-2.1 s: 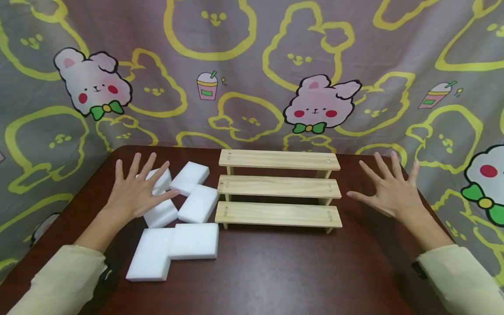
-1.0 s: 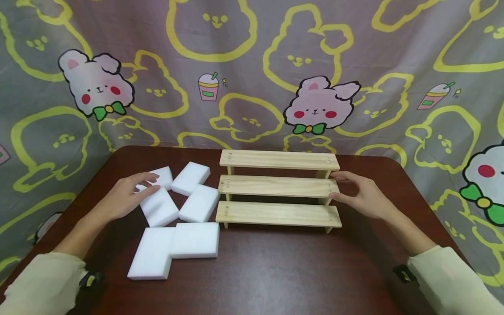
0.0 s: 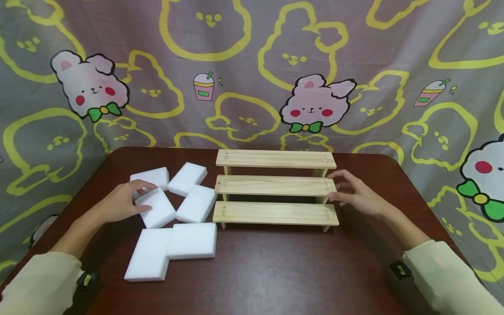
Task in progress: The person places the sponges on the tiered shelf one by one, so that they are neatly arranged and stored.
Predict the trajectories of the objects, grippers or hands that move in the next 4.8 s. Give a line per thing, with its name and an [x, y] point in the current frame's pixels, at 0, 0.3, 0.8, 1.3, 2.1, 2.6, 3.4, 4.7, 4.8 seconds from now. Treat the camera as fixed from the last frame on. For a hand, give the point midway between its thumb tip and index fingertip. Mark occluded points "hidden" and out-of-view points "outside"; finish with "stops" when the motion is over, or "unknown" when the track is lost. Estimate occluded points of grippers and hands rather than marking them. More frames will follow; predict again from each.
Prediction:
white rectangular sponge: [156, 207] [156, 209] [153, 215] [151, 218] [150, 214] [153, 205] [172, 181] [203, 155] [207, 155]
left hand: [153, 199] [151, 201] [149, 211] [143, 216] [140, 212] [142, 204] [160, 182] [191, 157] [195, 156]

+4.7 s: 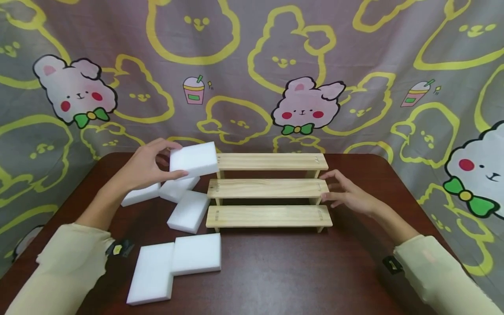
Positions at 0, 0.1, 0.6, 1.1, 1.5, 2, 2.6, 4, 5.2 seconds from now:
white rectangular sponge: [194, 160] [198, 159] [222, 155] [239, 152] [253, 150] [268, 150] [285, 153] [295, 153] [295, 153]
left hand: [182, 162] [186, 160] [210, 156] [229, 152] [244, 152] [259, 151] [276, 154] [286, 154] [286, 154]

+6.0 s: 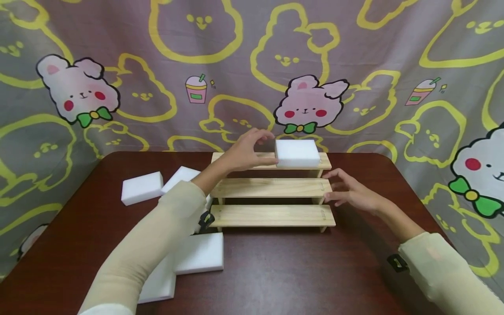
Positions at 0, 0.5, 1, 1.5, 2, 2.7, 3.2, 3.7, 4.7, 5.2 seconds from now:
white rectangular sponge: [143, 187] [143, 187] [143, 187] [143, 187] [143, 187] [143, 187] [142, 189] [143, 189] [145, 179] [146, 172]
left hand: [276, 150] [246, 146] [216, 148] [191, 157] [170, 169] [149, 182] [143, 187] [141, 189] [140, 179] [141, 172]

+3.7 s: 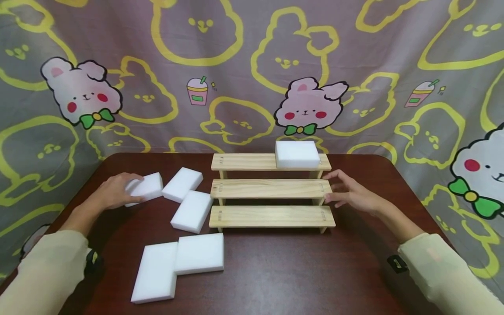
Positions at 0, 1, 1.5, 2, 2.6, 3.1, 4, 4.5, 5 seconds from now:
white rectangular sponge: [145, 188] [147, 179] [148, 172] [154, 166] [166, 162] [174, 161] [187, 156] [198, 153] [202, 153]
left hand: [142, 189] [141, 180] [142, 173] [150, 168] [165, 165] [174, 165] [189, 157] [201, 155] [204, 154]

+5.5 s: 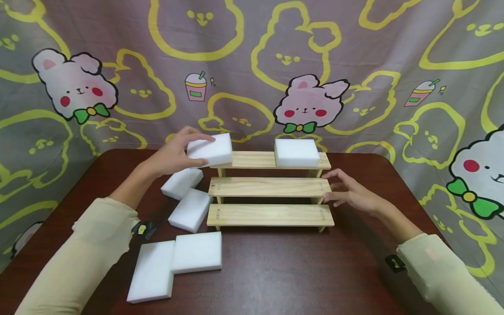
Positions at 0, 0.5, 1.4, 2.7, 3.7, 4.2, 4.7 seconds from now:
white rectangular sponge: [209, 151] [218, 150] [236, 148] [245, 152] stops
left hand: [210, 151] [217, 151] [234, 147] [244, 155] [240, 154] [217, 156] [194, 165]

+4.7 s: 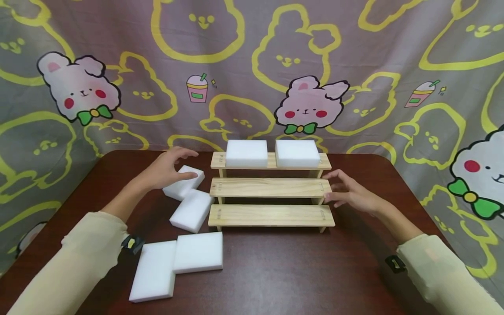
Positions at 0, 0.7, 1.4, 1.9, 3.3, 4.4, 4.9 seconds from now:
white rectangular sponge: [184, 184] [185, 182] [184, 181] [182, 181] [177, 175] [176, 178] [181, 182]
left hand: [196, 166] [186, 179] [181, 181] [179, 184] [167, 178] [164, 181] [169, 185]

